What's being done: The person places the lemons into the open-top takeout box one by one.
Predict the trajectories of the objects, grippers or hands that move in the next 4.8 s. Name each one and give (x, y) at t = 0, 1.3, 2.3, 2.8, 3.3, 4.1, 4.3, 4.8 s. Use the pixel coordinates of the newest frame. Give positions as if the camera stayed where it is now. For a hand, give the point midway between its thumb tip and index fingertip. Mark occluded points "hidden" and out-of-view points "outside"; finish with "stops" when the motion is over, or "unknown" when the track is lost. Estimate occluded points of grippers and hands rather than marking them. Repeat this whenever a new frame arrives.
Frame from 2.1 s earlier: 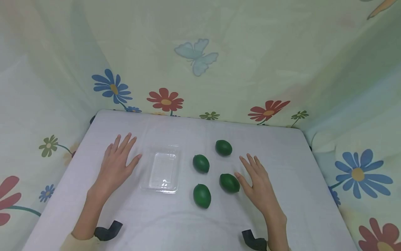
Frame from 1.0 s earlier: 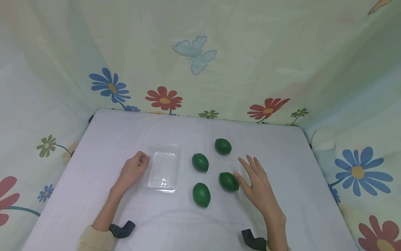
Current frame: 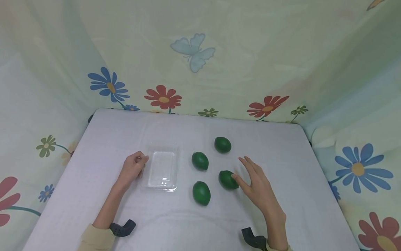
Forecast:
green lemon: (228, 180) (226, 180) (205, 178) (175, 178) (157, 175) (154, 175) (155, 176) (157, 178)
right hand: (245, 168) (230, 178) (208, 178) (179, 178) (159, 176) (157, 176) (158, 175) (166, 176)

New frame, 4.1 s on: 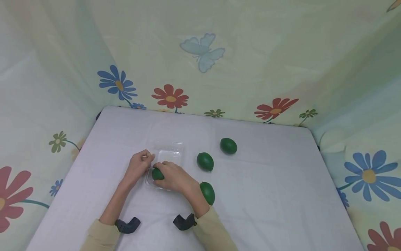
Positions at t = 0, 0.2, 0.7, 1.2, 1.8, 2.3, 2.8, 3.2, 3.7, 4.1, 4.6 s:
green lemon: (207, 193) (207, 193) (207, 193) (207, 193) (207, 193) (205, 194) (205, 194) (205, 194) (204, 183) (188, 168) (168, 158)
right hand: (162, 175) (164, 174) (171, 176) (191, 184) (215, 189) (207, 194) (207, 195) (207, 195) (206, 184) (190, 168) (171, 156)

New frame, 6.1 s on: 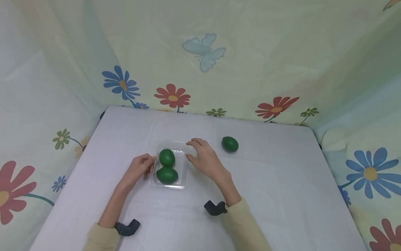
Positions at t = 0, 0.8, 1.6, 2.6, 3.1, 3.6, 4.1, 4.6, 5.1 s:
green lemon: hidden (206, 158) (209, 166) (179, 148) (176, 148) (178, 149) stops
right hand: (196, 150) (210, 158) (212, 165) (183, 148) (180, 150) (187, 152) (210, 152) (235, 143) (234, 142)

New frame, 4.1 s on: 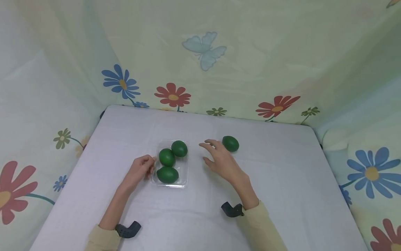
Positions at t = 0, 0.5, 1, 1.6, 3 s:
green lemon: (231, 144) (229, 143) (229, 143) (226, 146) (177, 162)
right hand: (211, 152) (235, 143) (235, 142) (231, 145) (180, 164)

